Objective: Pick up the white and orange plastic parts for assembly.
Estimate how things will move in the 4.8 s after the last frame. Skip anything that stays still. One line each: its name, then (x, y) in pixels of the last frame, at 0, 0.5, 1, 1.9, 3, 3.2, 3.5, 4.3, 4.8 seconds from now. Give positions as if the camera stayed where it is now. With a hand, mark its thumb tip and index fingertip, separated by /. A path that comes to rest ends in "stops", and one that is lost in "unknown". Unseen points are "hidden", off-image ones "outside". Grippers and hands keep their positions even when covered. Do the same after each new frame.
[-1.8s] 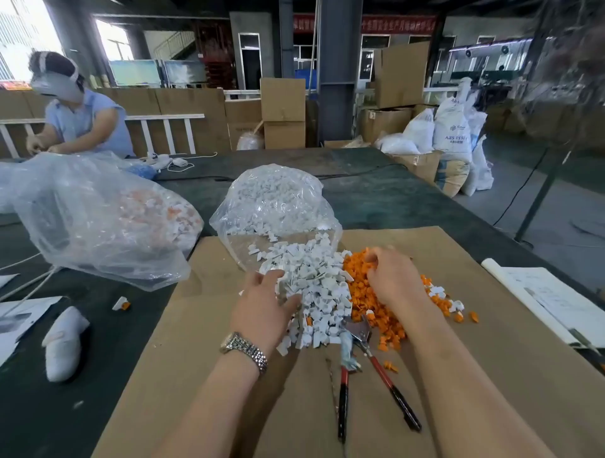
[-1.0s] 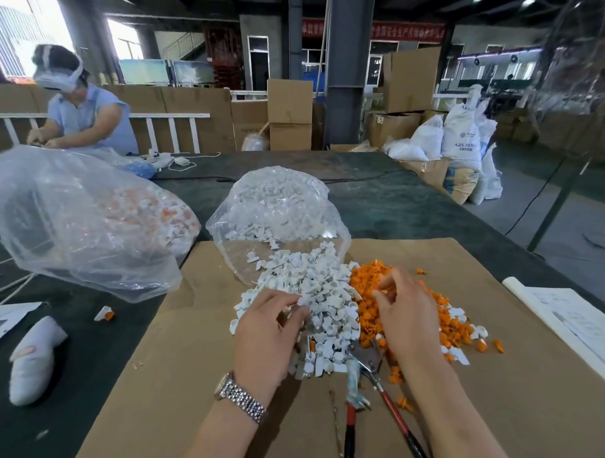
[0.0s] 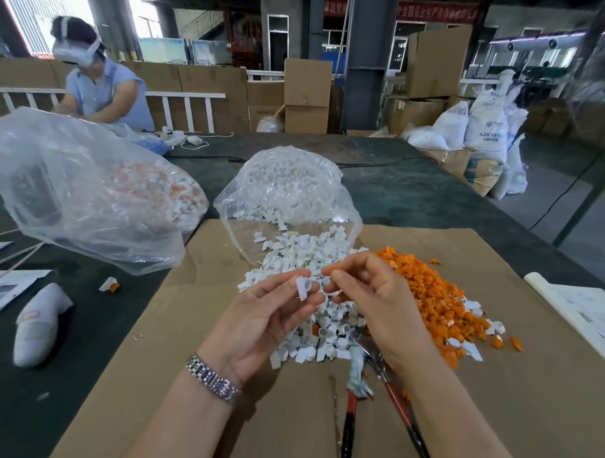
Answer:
small white plastic part: (302, 288) (306, 285) (311, 289) (316, 291) (307, 283) (307, 279) (301, 282) (297, 290) (300, 292)
small orange plastic part: (334, 270) (316, 279) (319, 289) (321, 289) (317, 279) (317, 280) (309, 286) (302, 291) (306, 291)
left hand: (299, 284)/(310, 276) (306, 291)/(315, 276) (310, 294)/(324, 280) (312, 288)/(320, 275) (312, 290)/(317, 273) (314, 286)/(316, 275) (302, 288)/(310, 280) (301, 289)/(299, 294) (301, 294)/(302, 294)
right hand: (336, 274)/(334, 270) (321, 280)/(319, 277) (324, 288)/(320, 291) (323, 281)/(322, 283) (316, 284)/(321, 288) (316, 286)/(319, 289) (307, 293)/(313, 293) (322, 297)/(331, 294) (386, 367)/(393, 374)

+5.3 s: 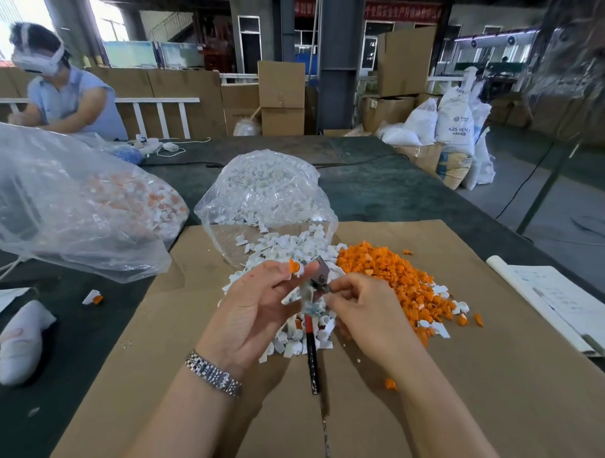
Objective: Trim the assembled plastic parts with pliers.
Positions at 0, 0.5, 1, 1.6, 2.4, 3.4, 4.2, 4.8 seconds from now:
red and black handled pliers: (321, 310) (324, 290) (317, 295) (315, 299) (312, 307) (330, 301) (377, 296) (387, 301)
small white plastic part: (295, 269) (297, 242) (279, 249) (282, 260) (284, 264) (282, 264) (238, 287) (157, 303)
small orange plastic part: (294, 266) (300, 243) (282, 249) (286, 259) (286, 262) (285, 259) (241, 285) (156, 300)
left hand: (301, 270)/(293, 275) (302, 252)/(299, 250) (278, 251)/(280, 255) (284, 260)/(286, 264) (284, 265)/(288, 267) (278, 260)/(285, 268) (236, 280)/(232, 277) (179, 298)/(178, 284)
right hand: (327, 292)/(325, 287) (310, 298)/(313, 280) (301, 297)/(295, 306) (298, 293)/(294, 310) (293, 298)/(294, 319) (311, 294)/(310, 317) (353, 298)/(377, 279) (344, 323)/(357, 323)

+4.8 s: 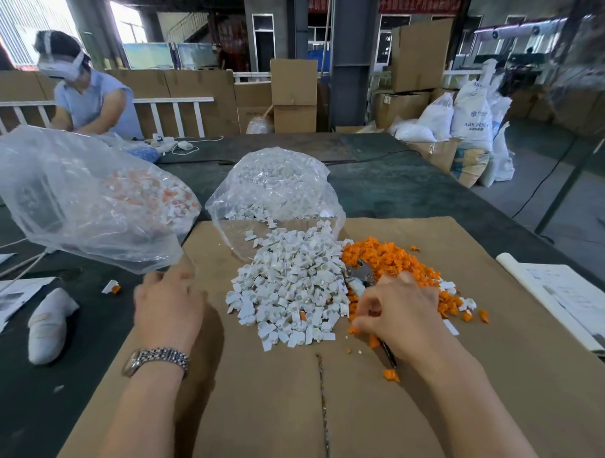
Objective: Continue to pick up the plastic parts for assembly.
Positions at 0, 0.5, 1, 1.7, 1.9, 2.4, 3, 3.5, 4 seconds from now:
small white plastic part: (168, 292) (107, 303) stops
small orange plastic part: (167, 289) (102, 300) stops
small white plastic part: hidden hidden hidden (290, 280) (257, 283) (191, 284) (202, 287) stops
small orange plastic part: (355, 330) (346, 298) (328, 279) (318, 292) hidden hidden hidden hidden (321, 272)
small orange plastic part: (302, 315) (300, 307) (298, 299) (301, 282) (316, 300) (316, 300) hidden hidden hidden
left hand: (189, 288)/(189, 275) (307, 316)/(287, 310) (292, 291)/(291, 295) (299, 285)/(303, 277) (261, 273)/(264, 272) (254, 279)/(250, 275) (302, 294)/(298, 293) (309, 290)/(308, 284) (303, 290)/(302, 278)
right hand: (346, 316)/(360, 316) (348, 293)/(348, 293) (329, 274)/(327, 273) (322, 281)/(323, 280) (345, 283)/(338, 279) (337, 299)/(334, 292) (329, 281)/(327, 281) (313, 281)/(313, 279) (326, 273)/(322, 266)

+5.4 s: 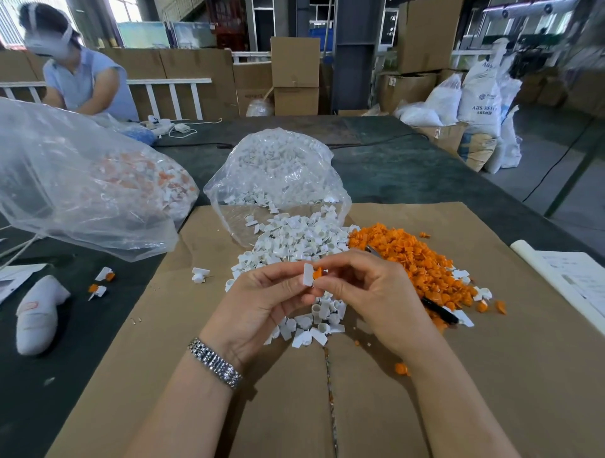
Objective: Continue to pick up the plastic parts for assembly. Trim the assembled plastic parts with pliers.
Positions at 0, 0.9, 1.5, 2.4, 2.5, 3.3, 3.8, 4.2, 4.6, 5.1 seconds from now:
red and black handled pliers: (402, 283) (402, 283) (387, 281) (349, 283) (336, 289) (315, 295) (308, 298) (349, 281) (408, 280) (412, 286)
small orange plastic part: (318, 273) (311, 277) (299, 272) (287, 253) (284, 248) (291, 256) (286, 263) (284, 263) (248, 292) (212, 302)
small white plastic part: (308, 275) (306, 276) (295, 273) (283, 254) (281, 249) (288, 257) (283, 265) (280, 267) (245, 296) (209, 300)
left hand: (307, 283)/(317, 269) (308, 282)/(301, 282) (298, 275)/(293, 275) (284, 253)/(287, 255) (281, 248)/(284, 249) (291, 261)/(292, 263) (283, 272)/(286, 273) (275, 263)/(278, 270) (239, 284)/(237, 294) (192, 301)/(189, 295)
right hand: (319, 282)/(316, 263) (312, 286)/(309, 269) (367, 301)/(401, 282) (345, 299)/(337, 277) (329, 301)/(325, 272) (299, 295)/(304, 280) (294, 299)/(306, 274) (330, 279)/(329, 258) (388, 279)/(411, 252) (359, 297)/(366, 292)

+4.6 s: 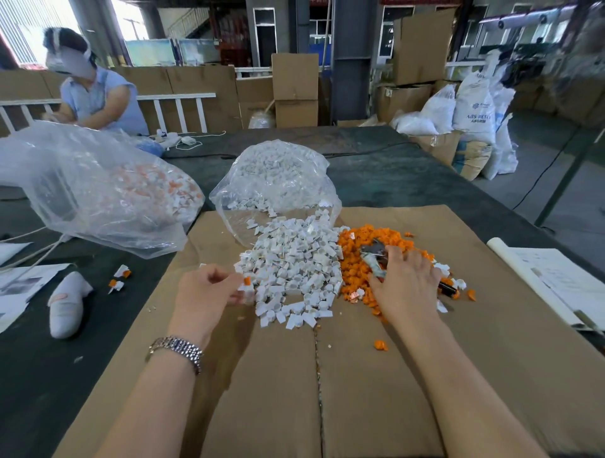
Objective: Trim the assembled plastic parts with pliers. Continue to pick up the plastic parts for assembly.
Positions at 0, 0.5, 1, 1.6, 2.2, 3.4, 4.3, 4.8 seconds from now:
small orange plastic part: (248, 281) (216, 290) (185, 298) stops
small white plastic part: (245, 285) (214, 289) (184, 292) stops
small white plastic part: hidden hidden hidden (276, 266) (292, 272) (293, 265) (292, 273) (294, 276)
small orange plastic part: hidden hidden (340, 295) (312, 266) (306, 263) (299, 267) (300, 276) (299, 277)
left hand: (240, 275)/(238, 283) (199, 289)/(197, 285) (274, 306)/(272, 299) (272, 260)/(276, 261) (293, 282)/(294, 266) (291, 275)/(299, 267) (297, 279)/(294, 279) (295, 280)/(294, 279)
right hand: (371, 272)/(392, 248) (344, 287)/(350, 282) (344, 273)/(347, 279) (313, 260)/(310, 262) (311, 261)/(309, 258) (301, 276)/(305, 257) (301, 282)/(293, 261) (306, 275)/(303, 265)

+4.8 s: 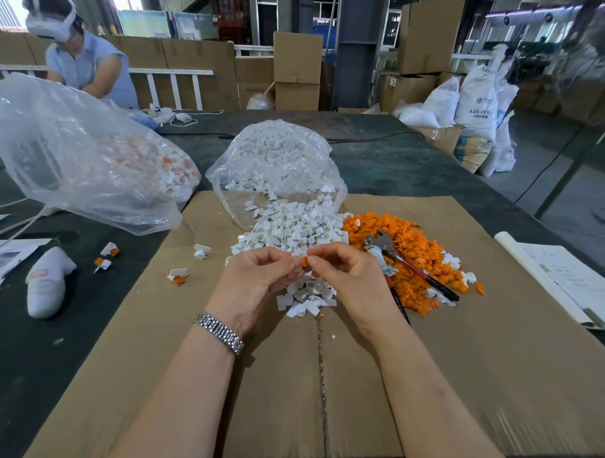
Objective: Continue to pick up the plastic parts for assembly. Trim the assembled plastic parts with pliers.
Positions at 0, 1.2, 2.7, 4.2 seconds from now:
red and black handled pliers: (397, 264) (394, 257) (310, 285) (400, 262)
small white plastic part: (300, 261) (287, 259) (282, 252) (157, 248)
small orange plastic part: (304, 262) (293, 255) (287, 251) hidden
left hand: (300, 265)/(299, 264) (292, 261)/(285, 260) (283, 259)/(282, 258) (223, 250)/(214, 240)
right hand: (311, 260)/(309, 250) (377, 257)/(396, 267) (290, 276)/(309, 299) (349, 270)/(351, 276)

